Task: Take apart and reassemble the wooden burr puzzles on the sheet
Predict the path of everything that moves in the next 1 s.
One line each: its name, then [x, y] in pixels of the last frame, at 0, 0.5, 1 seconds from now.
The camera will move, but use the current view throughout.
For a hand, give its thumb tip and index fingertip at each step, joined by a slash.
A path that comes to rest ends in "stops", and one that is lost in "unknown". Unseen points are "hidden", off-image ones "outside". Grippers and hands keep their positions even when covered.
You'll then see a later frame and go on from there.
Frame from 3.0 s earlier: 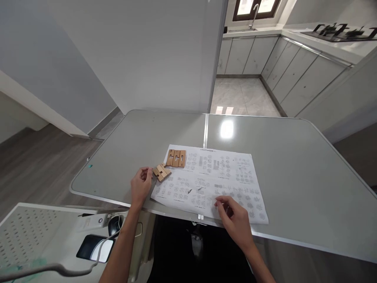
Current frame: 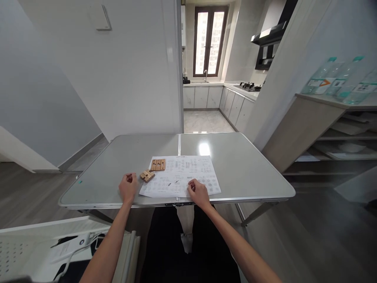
left hand: [134, 174]/[135, 174] [170, 169]/[166, 162] [173, 171]/[164, 162]

